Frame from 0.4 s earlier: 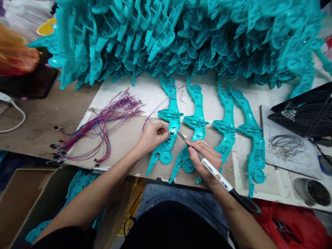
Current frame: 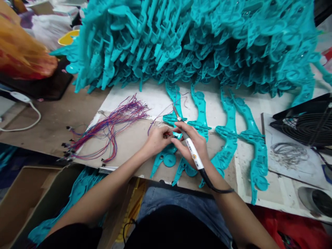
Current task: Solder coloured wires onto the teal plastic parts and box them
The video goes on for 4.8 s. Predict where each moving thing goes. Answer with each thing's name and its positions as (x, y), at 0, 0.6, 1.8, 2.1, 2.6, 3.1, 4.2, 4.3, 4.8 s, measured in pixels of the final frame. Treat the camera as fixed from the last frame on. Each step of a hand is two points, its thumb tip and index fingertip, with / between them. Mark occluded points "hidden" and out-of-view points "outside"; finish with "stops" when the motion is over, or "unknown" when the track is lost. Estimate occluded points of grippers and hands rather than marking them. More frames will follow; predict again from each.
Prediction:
white soldering iron: (192, 149) (224, 175) outside (277, 217) (211, 190) (208, 190) (241, 173) (235, 168) (214, 160)
red and blue wire lead: (159, 116) (160, 119) (161, 121) (160, 119) (159, 120) (159, 121) (161, 117) (152, 126) (152, 126)
left hand: (171, 138)/(172, 138) (168, 139)/(168, 141) (172, 147)/(169, 148) (173, 145)/(172, 147) (172, 144)/(172, 146) (172, 144)/(172, 146) (161, 136)/(158, 129) (156, 133)/(154, 128) (171, 154)/(163, 139)
right hand: (174, 138)/(173, 123) (205, 148)/(203, 134) (309, 180)/(301, 173) (241, 178)/(238, 169) (191, 167)/(187, 159) (189, 167)/(184, 159) (226, 153)/(227, 143) (220, 151)/(219, 143) (200, 150)/(201, 138)

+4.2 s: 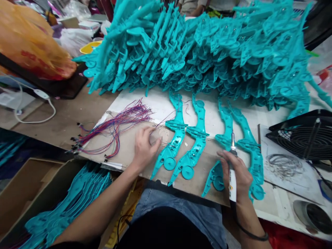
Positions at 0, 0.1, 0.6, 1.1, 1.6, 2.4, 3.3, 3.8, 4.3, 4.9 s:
white soldering iron: (232, 176) (227, 172) (209, 163) (209, 162) (210, 164) (212, 163) (208, 156) (207, 159) (208, 159) (209, 162)
teal plastic part: (178, 130) (178, 130) (178, 129) (171, 124) stops
red and blue wire lead: (162, 121) (149, 131) stops
red and blue wire lead: hidden hidden hidden hidden hidden hidden hidden (110, 124) (114, 102) (120, 61)
left hand: (161, 138)/(159, 131) (157, 134)/(155, 130) (169, 155)/(162, 140) (151, 153)/(147, 136) (182, 111)/(179, 108) (172, 104)/(166, 100) (81, 121)/(84, 123) (104, 130)/(104, 132) unknown
right hand: (220, 158)/(221, 148) (214, 155)/(213, 147) (196, 153)/(197, 142) (196, 152)/(198, 141) (198, 153)/(199, 144) (198, 151)/(200, 140) (194, 152)/(199, 136) (194, 152)/(197, 137) (195, 151)/(198, 138) (197, 151)/(198, 143)

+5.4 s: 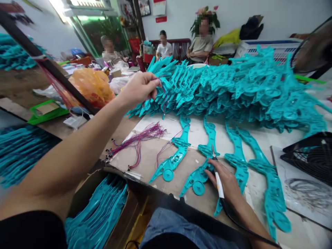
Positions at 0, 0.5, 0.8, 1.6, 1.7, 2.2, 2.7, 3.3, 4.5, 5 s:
white soldering iron: (218, 181) (247, 167) (271, 188) (223, 173) (223, 172) (243, 212) (255, 231) (243, 231) (215, 182) (255, 221)
red and blue wire lead: (164, 97) (213, 134) (212, 152) (207, 154) (207, 155) (209, 153) (210, 154) stops
left hand: (158, 80)/(160, 87) (213, 129)/(205, 127) (207, 147)/(201, 148) (207, 164)/(198, 167) (207, 164)/(200, 167) (207, 169)/(199, 171) (203, 175)/(200, 177) (203, 175)/(199, 177) (203, 171)/(201, 172) (206, 171)/(202, 172)
right hand: (207, 170)/(208, 161) (214, 146)/(224, 133) (235, 165)/(239, 155) (209, 164)/(209, 156) (208, 164)/(207, 156) (227, 190)/(227, 179) (227, 201)/(223, 191) (218, 202)/(215, 194) (205, 166)/(202, 157) (230, 194)/(228, 183)

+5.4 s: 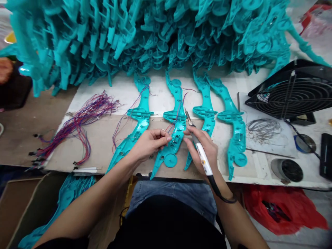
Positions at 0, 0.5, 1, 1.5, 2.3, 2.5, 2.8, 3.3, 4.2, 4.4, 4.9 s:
white soldering iron: (202, 155) (188, 150) (189, 152) (214, 184) (215, 177) (198, 157) (182, 144) (198, 154) (216, 180) (213, 182) (223, 169)
right hand: (186, 140)/(185, 127) (176, 136)/(172, 125) (176, 139)/(174, 127) (190, 162)/(184, 159) (192, 156)/(186, 148) (181, 141)/(177, 131) (170, 132)/(164, 123) (182, 138)/(181, 126) (194, 157)/(189, 153) (193, 158)/(188, 154) (207, 149)/(208, 138)

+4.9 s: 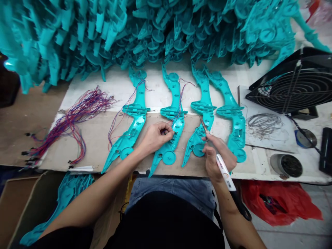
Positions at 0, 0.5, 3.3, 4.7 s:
white soldering iron: (222, 166) (215, 150) (199, 135) (203, 136)
teal plastic part: (176, 117) (177, 118) (138, 103) (138, 103)
red and blue wire lead: (179, 109) (141, 92) stops
red and blue wire lead: hidden hidden (66, 126) (31, 109)
left hand: (173, 133)/(172, 134) (182, 142)/(174, 120) (74, 142)/(77, 141) (9, 112)/(17, 108)
right hand: (206, 146)/(206, 134) (205, 134)/(208, 123) (185, 126)/(192, 108) (190, 124)/(196, 107)

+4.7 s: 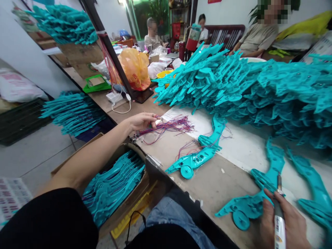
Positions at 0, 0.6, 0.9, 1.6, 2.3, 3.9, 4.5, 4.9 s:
white soldering iron: (279, 223) (274, 226) (274, 230) (247, 221) (251, 223) (196, 100) (195, 106) (200, 107)
red and blue wire lead: (163, 123) (176, 94) (170, 76) (180, 75) hidden (175, 88) (175, 93) (173, 96)
left hand: (158, 121)/(159, 120) (170, 79)/(173, 84) (167, 53)/(172, 55) (177, 49)/(178, 51) unknown
right hand: (262, 198)/(275, 188) (259, 199)/(269, 191) (259, 200)/(268, 191) (237, 196)/(242, 186) (238, 198)/(243, 187) (182, 99)/(186, 88) (184, 105)/(187, 94) (187, 106)/(191, 96)

